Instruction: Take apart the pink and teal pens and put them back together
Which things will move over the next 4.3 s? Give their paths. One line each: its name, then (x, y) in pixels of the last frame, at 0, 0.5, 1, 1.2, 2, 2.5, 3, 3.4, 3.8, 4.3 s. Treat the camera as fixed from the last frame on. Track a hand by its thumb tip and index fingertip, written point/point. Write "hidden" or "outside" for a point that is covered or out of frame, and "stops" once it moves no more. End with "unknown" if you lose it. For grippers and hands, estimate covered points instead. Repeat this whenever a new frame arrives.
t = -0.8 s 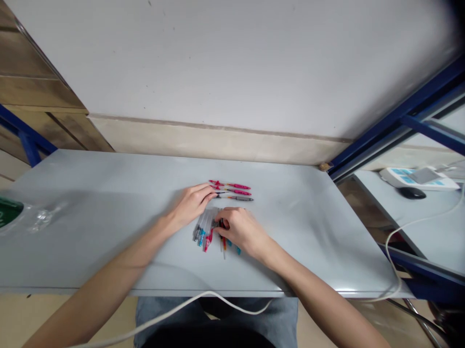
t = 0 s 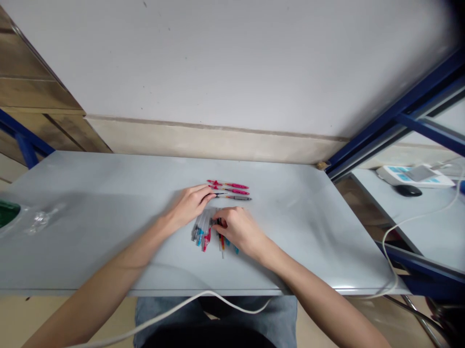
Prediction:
teal pen grip barrel: (250, 229) (250, 229) (250, 229) (250, 229) (250, 229) (247, 224) (240, 227) (234, 194) (240, 190) (237, 193)
small metal pen spring: hidden (215, 221) (228, 190) (226, 191) (221, 196) hidden hidden hidden hidden hidden
right hand: (219, 226)/(219, 231) (218, 222)/(218, 223) (234, 187)/(235, 188) (231, 188)/(235, 186) (224, 192)/(226, 190) (250, 229)/(245, 221) (247, 232)/(247, 232) (242, 191)/(240, 192) stops

